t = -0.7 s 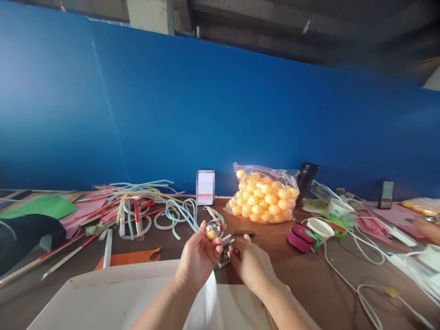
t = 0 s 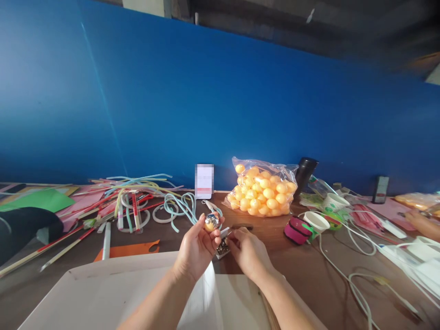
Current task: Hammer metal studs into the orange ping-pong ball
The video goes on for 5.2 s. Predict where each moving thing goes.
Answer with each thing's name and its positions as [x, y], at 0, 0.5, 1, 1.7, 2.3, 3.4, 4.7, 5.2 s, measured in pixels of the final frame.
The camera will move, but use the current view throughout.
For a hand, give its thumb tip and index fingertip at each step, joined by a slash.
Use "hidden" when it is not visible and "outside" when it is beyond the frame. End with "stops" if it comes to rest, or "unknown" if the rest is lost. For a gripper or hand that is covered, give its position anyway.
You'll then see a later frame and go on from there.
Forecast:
orange ping-pong ball with metal studs: [212, 222] [212, 223] [212, 224] [215, 226] [218, 227] [222, 227] stops
left hand: [207, 216]/[215, 213] [206, 215]/[217, 215] [208, 216]/[218, 215] [211, 218]/[222, 218] [213, 219]/[226, 224] [218, 221]/[225, 222] stops
right hand: [230, 240]/[228, 241] [225, 244]/[223, 250] [234, 225]/[234, 229] [234, 227]/[234, 233] [228, 231]/[227, 231] [230, 232]/[232, 233] stops

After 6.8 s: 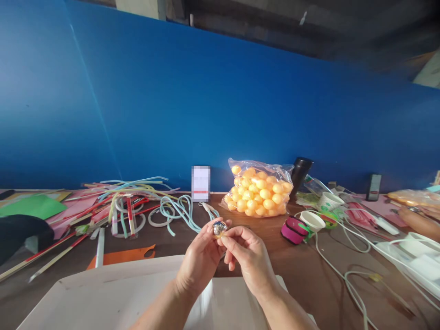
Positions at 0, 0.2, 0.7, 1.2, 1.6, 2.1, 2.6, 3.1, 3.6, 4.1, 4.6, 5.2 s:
orange ping-pong ball with metal studs: [219, 229] [219, 229] [219, 230] [219, 230] [219, 230] [219, 231] [220, 229] [219, 229] [214, 226] stops
small wooden-handled hammer: hidden hidden hidden hidden hidden hidden hidden hidden [255, 271] [264, 260] [242, 261] [238, 263]
left hand: [212, 227]/[220, 219] [212, 227]/[220, 219] [212, 227]/[221, 219] [212, 228]/[220, 219] [211, 227]/[221, 218] [212, 228]/[220, 219] [214, 226]/[222, 221] [215, 227]/[222, 221] [210, 224]/[215, 217] [205, 222]/[209, 215] [206, 222]/[210, 216] [207, 222]/[214, 216]
right hand: [223, 235]/[224, 239] [223, 236]/[224, 239] [223, 236]/[224, 241] [223, 237]/[223, 242] [223, 237]/[224, 243] [223, 236]/[224, 242] [223, 234]/[224, 240] [223, 233]/[226, 239] [246, 247]/[255, 243] [250, 236]/[246, 236] [241, 252]/[227, 246] [234, 259]/[221, 252]

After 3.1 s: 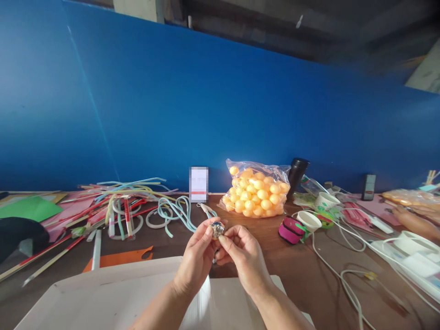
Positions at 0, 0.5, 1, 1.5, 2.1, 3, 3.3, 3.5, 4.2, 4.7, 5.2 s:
orange ping-pong ball with metal studs: [217, 230] [212, 227] stops
small wooden-handled hammer: hidden [253, 272] [262, 260] [240, 261] [235, 263] [240, 261] [237, 262] stops
left hand: [213, 228]/[220, 222] [207, 225]/[213, 218] [203, 223]/[207, 216] stops
right hand: [220, 234]/[224, 240] [244, 247]/[253, 243] [248, 237]/[244, 236] [238, 253]/[225, 246] [232, 259]/[219, 252] [238, 259]/[224, 247] [236, 262]/[221, 250] [235, 261]/[221, 250] [234, 265]/[220, 250] [234, 262]/[221, 250] [233, 261]/[220, 250]

